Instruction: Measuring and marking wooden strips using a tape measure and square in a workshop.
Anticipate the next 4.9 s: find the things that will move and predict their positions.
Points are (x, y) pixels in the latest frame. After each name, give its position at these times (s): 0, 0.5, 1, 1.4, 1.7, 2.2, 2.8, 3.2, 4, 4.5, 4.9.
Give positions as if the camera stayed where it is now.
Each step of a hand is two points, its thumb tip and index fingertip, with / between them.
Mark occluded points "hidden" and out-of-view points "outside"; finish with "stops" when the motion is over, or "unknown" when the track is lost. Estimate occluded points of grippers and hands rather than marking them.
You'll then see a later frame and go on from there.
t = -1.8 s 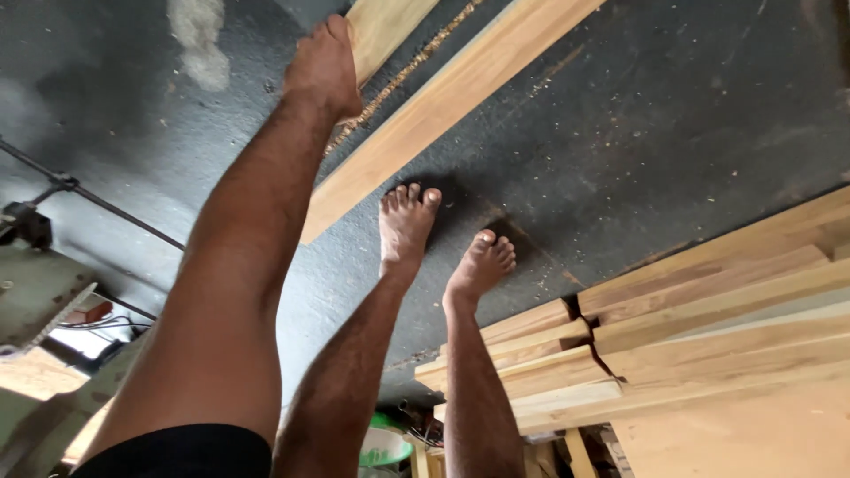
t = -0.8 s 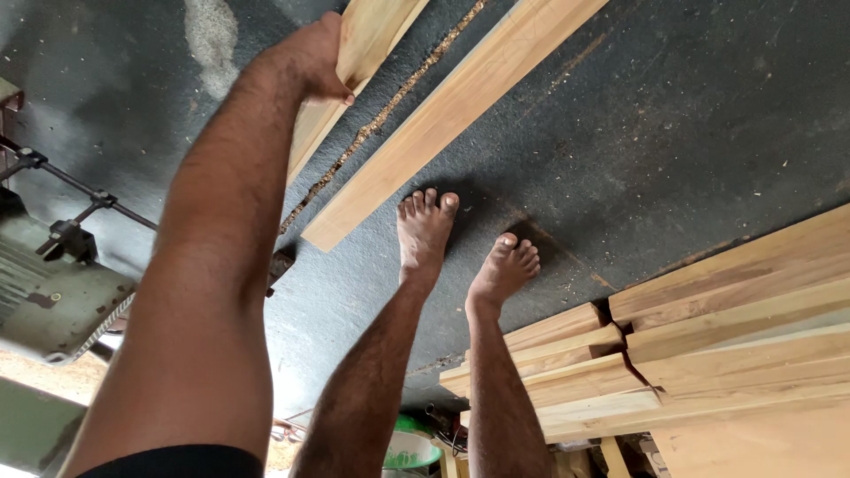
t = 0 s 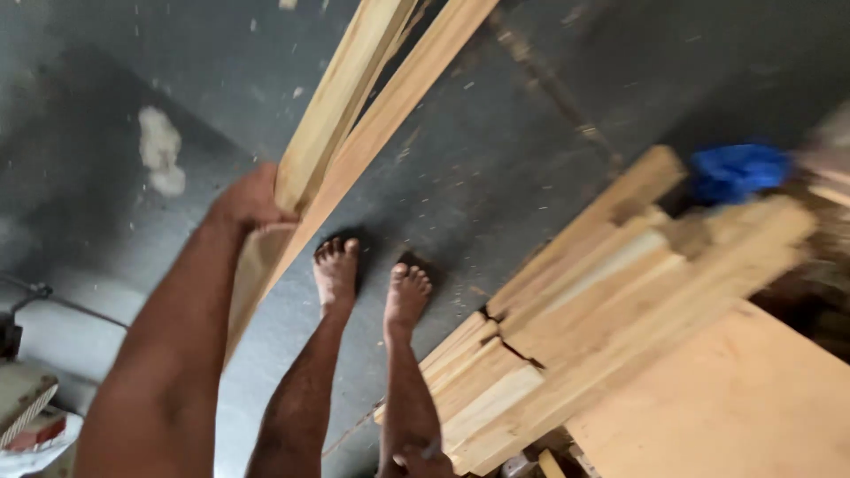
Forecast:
wooden strip with dark knots: (316, 146) outside hidden outside outside outside outside outside outside outside outside
left hand: (297, 226)/(292, 188) (385, 455)/(369, 415) outside outside outside outside outside outside outside outside outside

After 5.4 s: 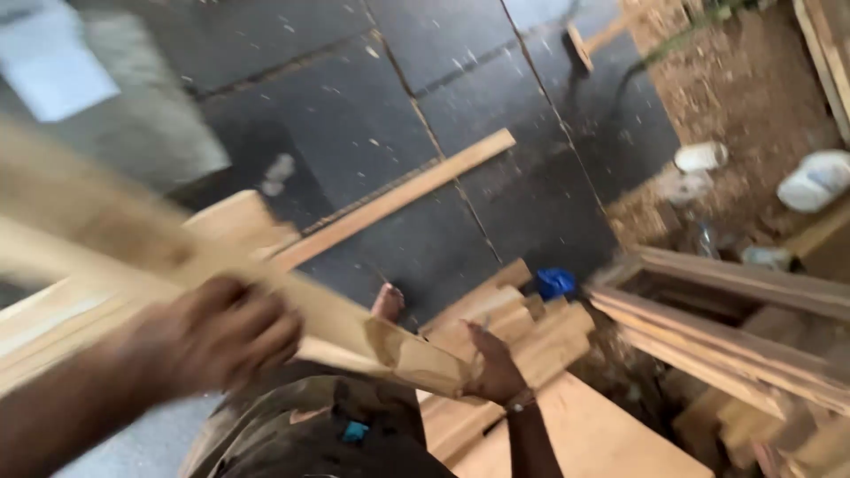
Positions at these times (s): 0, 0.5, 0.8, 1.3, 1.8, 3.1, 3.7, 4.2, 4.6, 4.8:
wooden strip with dark knots: (186, 259) (519, 107) (554, 84) (480, 74) (480, 74) (480, 74) (480, 74) (480, 74) hidden hidden
wooden strip with orange face and pale edge: (385, 203) (385, 203) (385, 203) (464, 161) (444, 229) outside outside outside outside outside
slim grey-blue pen: hidden hidden hidden (440, 144) hidden hidden hidden outside outside outside
left hand: (277, 337)/(291, 316) (467, 185)/(473, 176) (400, 211)/(396, 197) (386, 209)/(371, 181) (388, 283)/(376, 285) outside outside outside outside outside
right hand: (457, 396)/(469, 330) (490, 319)/(497, 310) (477, 196)/(489, 205) (431, 139)/(441, 142) (460, 236)/(462, 243) (114, 389)/(119, 388) (31, 436)/(60, 412) outside (39, 467)/outside (39, 476)/outside

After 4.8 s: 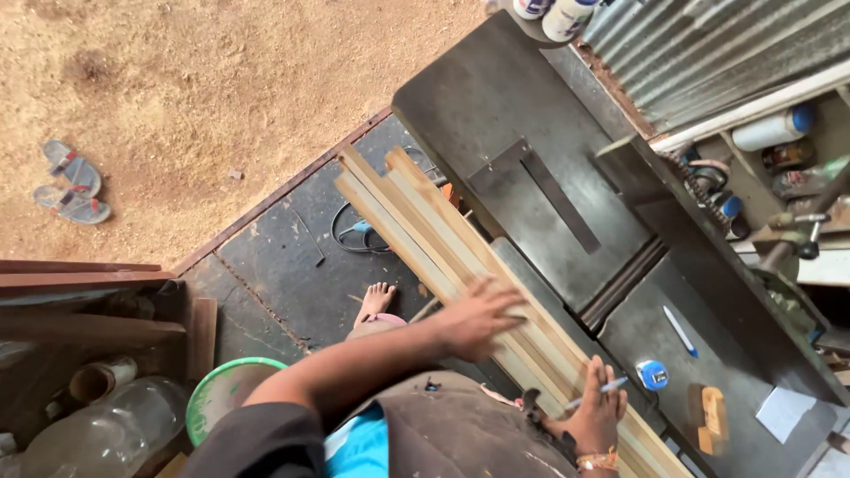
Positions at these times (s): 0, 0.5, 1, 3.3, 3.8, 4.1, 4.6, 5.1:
wooden strip with orange face and pale edge: (494, 352) (467, 314) (483, 327) (491, 338) (491, 340) (494, 339) (498, 357) (480, 360)
slim grey-blue pen: (600, 390) (569, 395) (565, 399) (563, 403) (558, 399) (558, 397) (550, 392) (575, 423)
left hand: (488, 348)/(524, 320) (346, 171)/(346, 162) (364, 191)/(360, 180) (368, 194)/(363, 180) (370, 194)/(363, 178) (371, 191)/(365, 176) (432, 246)/(428, 201) (506, 406)/(576, 353)
right hand: (535, 411)/(597, 358) (532, 398)/(552, 367) (540, 411)/(547, 371) (533, 469)/(549, 456) (524, 391)/(543, 377) (526, 390)/(544, 376) (533, 385)/(538, 368) (528, 407)/(564, 390)

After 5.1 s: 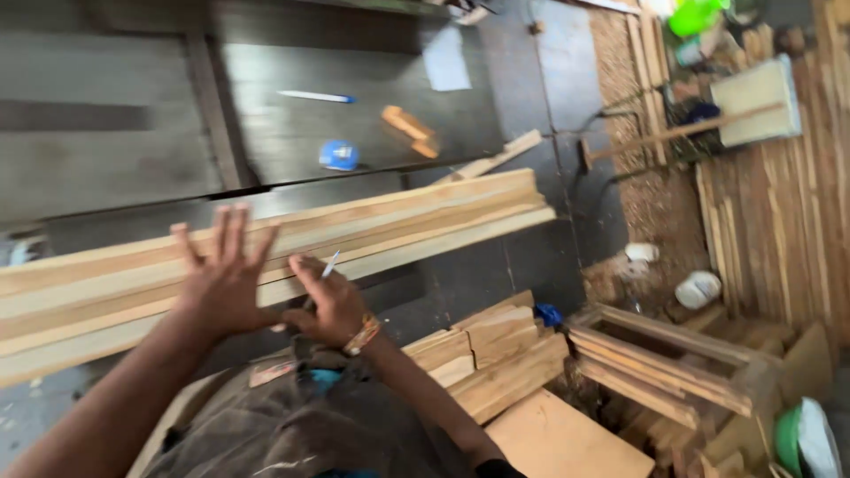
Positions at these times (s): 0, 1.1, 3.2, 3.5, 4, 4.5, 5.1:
wooden strip with orange face and pale edge: (272, 295) (272, 295) (212, 303) (199, 298) stops
orange-brown streaked wooden strip: (279, 228) (279, 228) (279, 228) (221, 229) (213, 210) stops
slim grey-blue pen: (327, 270) (375, 205) (405, 228) (289, 202) (258, 172) (271, 170) (268, 170)
left hand: (288, 320)/(272, 222) (229, 326)/(220, 238) outside outside outside outside outside
right hand: (279, 314)/(293, 261) (367, 286)/(360, 202) (395, 263)/(398, 239) (267, 238)/(266, 215) (259, 230)/(258, 198) (272, 217)/(272, 193) (266, 217)/(268, 196)

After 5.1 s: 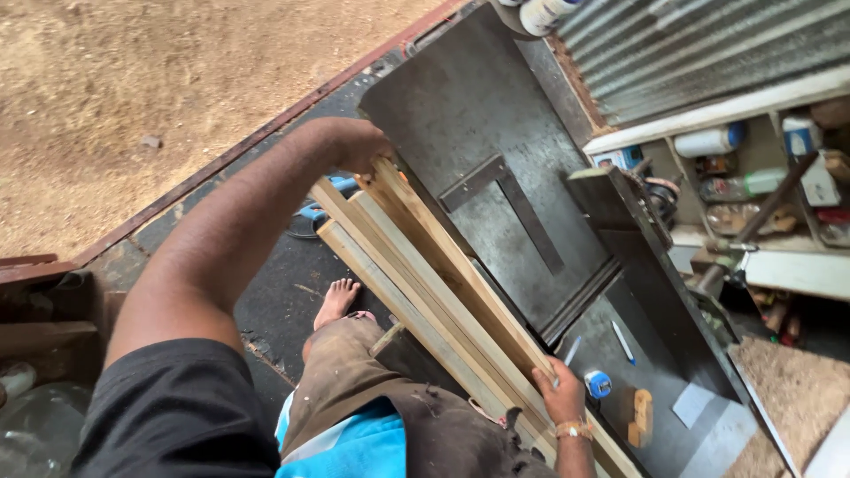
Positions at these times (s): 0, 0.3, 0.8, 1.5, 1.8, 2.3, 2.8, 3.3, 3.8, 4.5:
orange-brown streaked wooden strip: (489, 303) (492, 310) (494, 312) (468, 290) (460, 291) (455, 294) (460, 299) (488, 281) (488, 281) (465, 282)
slim grey-blue pen: (570, 356) (568, 352) (571, 354) (563, 331) (549, 334) (549, 340) (562, 362) (612, 421) (596, 363) (540, 308)
right hand: (534, 370)/(544, 358) (535, 365)/(543, 355) (532, 366)/(544, 354) (517, 340)/(534, 331) (505, 348)/(522, 336) (505, 354)/(520, 344) (525, 362)/(543, 351) (559, 411)/(607, 405) (548, 363)/(573, 347) (489, 320)/(510, 306)

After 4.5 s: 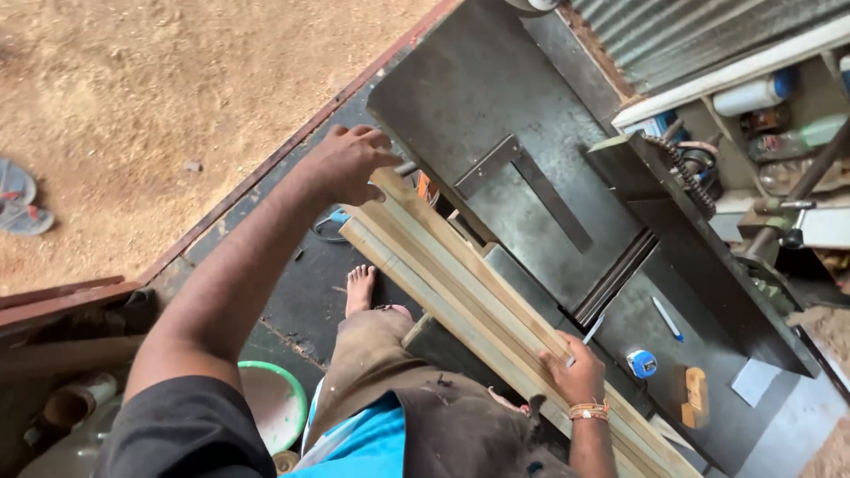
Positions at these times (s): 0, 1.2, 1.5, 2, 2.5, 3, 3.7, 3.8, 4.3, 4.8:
wooden strip with orange face and pale edge: (494, 361) (494, 361) (494, 361) (494, 361) (494, 361) (494, 361) (527, 381) (514, 373) (513, 371) (521, 369)
orange-brown streaked wooden strip: (511, 303) (508, 320) (523, 312) (526, 306) (518, 300) stops
long tan wooden strip: (498, 343) (498, 343) (498, 343) (498, 343) (498, 343) (498, 343) (530, 359) (518, 351) (516, 351) (523, 350)
slim grey-blue pen: (591, 332) (591, 330) (596, 335) (602, 344) (618, 395) outside outside outside outside hidden
left hand: (377, 204)/(402, 167) (395, 206)/(408, 186) (393, 205)/(410, 180) (327, 154)/(326, 135) (483, 312)/(496, 297) (578, 455)/(638, 402) (548, 428)/(608, 385) (553, 433)/(610, 388) (545, 423)/(601, 379) (558, 426)/(618, 386)
right hand: (541, 348)/(560, 331) (543, 351)/(560, 338) (545, 351)/(563, 335) (546, 349)/(574, 331) (562, 377)/(605, 370) outside outside outside stops

